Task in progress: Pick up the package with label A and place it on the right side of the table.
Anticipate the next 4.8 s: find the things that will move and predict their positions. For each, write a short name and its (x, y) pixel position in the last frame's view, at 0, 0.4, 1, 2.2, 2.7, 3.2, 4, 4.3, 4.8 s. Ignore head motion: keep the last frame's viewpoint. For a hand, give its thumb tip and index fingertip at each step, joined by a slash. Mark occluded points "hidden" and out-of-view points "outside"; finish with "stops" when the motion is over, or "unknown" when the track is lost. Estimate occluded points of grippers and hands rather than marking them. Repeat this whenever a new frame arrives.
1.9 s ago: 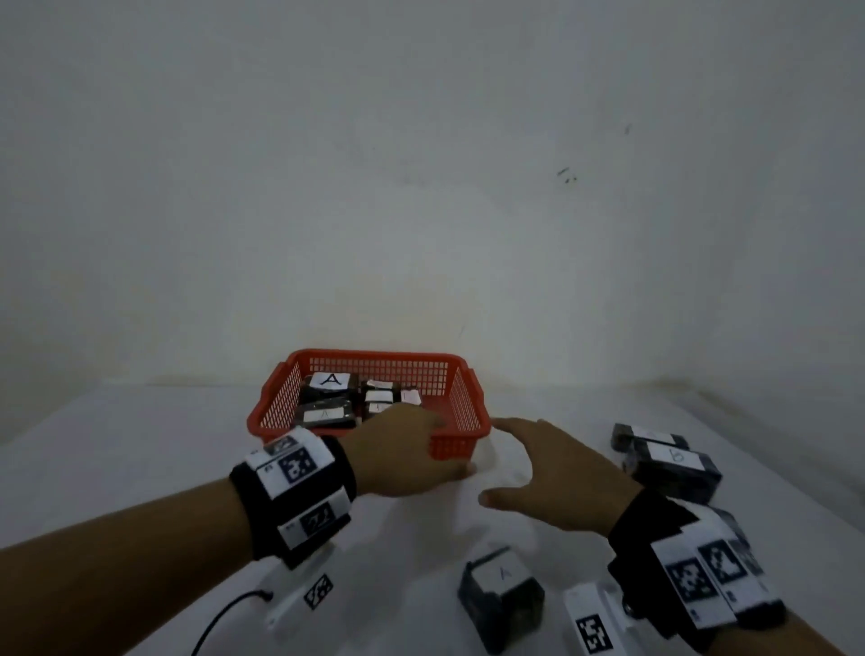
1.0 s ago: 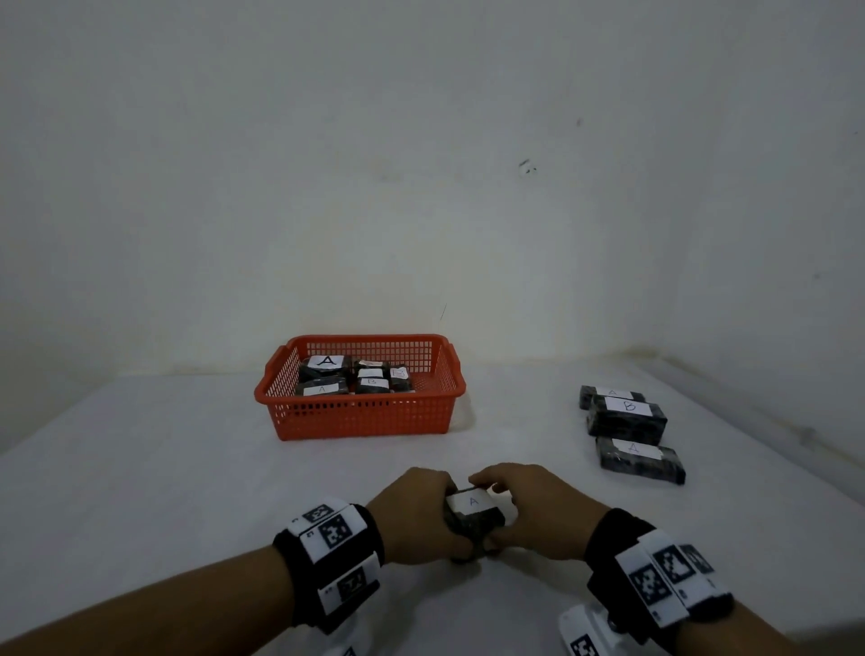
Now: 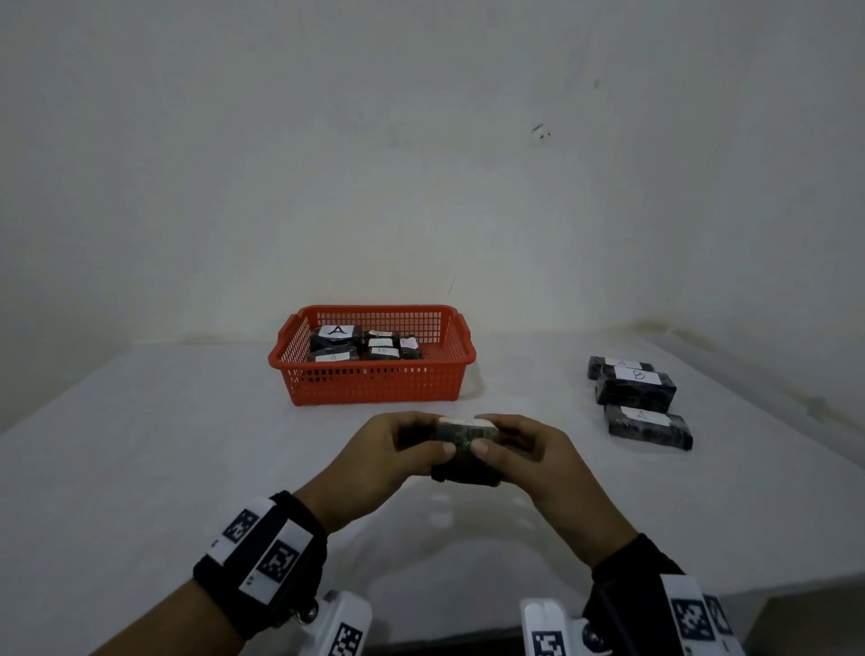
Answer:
small dark package with white label A: (466, 450) (458, 449) (458, 454) (459, 472) (467, 470) (456, 481) (468, 477) (468, 474) (462, 472)
left hand: (443, 442)/(457, 426) (452, 448)/(457, 435) (445, 469)/(446, 427) (450, 471)/(447, 431) (465, 461)/(460, 442) (437, 458)/(446, 449) (462, 491)/(453, 433) (449, 468)/(456, 444) (441, 458)/(447, 441)
right hand: (476, 446)/(477, 423) (461, 473)/(470, 428) (477, 435)/(464, 430) (471, 464)/(468, 441) (482, 465)/(470, 450) (464, 481)/(459, 454) (478, 472)/(470, 451) (483, 457)/(472, 444) (473, 470)/(467, 449)

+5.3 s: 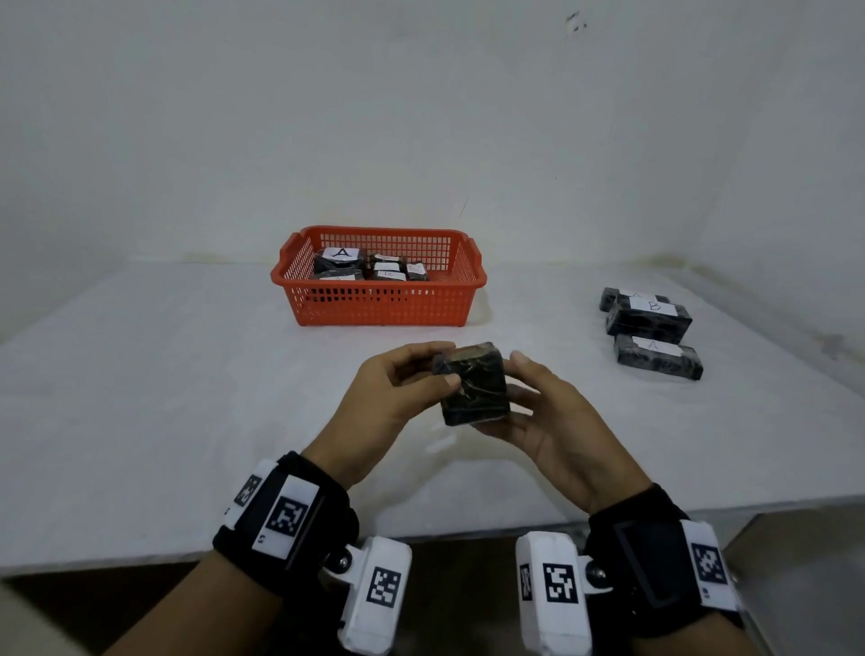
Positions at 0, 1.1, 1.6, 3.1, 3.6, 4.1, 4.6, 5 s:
small dark package with white label A: (473, 384) (470, 383) (469, 389) (487, 392) (500, 372) (654, 378) (702, 383) (703, 387)
left hand: (452, 379)/(453, 349) (458, 375)/(463, 355) (457, 394)/(454, 353) (469, 380)/(477, 371) (471, 358)/(495, 370) (642, 366)/(614, 374) (667, 364)/(647, 375) (680, 370)/(647, 370)
right hand: (509, 362)/(477, 367) (483, 386)/(477, 370) (484, 398)/(481, 364) (500, 400)/(491, 372) (520, 394)/(523, 358) (656, 366)/(644, 376) (687, 372)/(694, 387) (686, 378)/(694, 389)

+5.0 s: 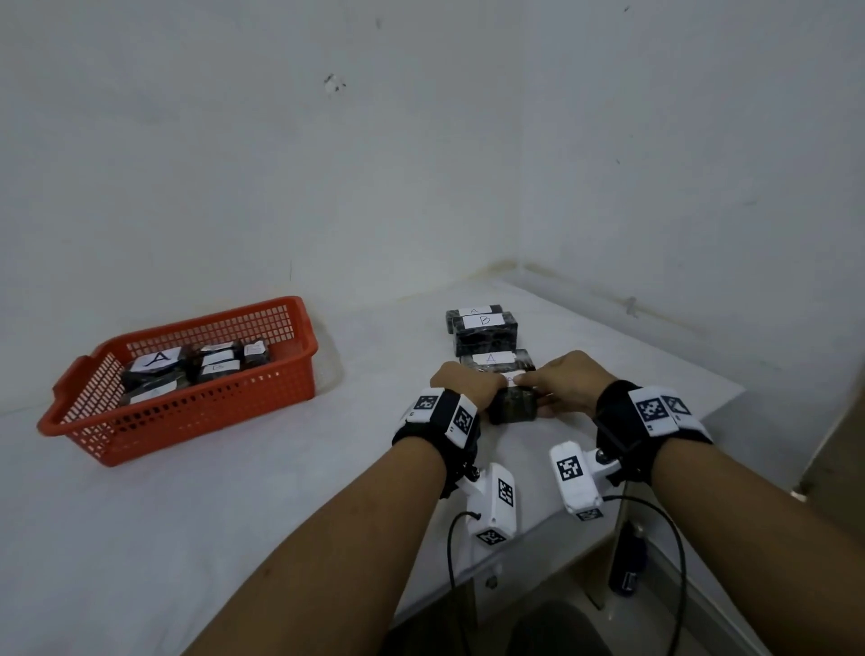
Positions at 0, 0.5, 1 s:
left hand: (509, 379)/(488, 385) (505, 381)/(482, 390) (303, 451)/(302, 437)
right hand: (517, 384)/(528, 391) (523, 374)/(532, 380) (358, 365)/(357, 351)

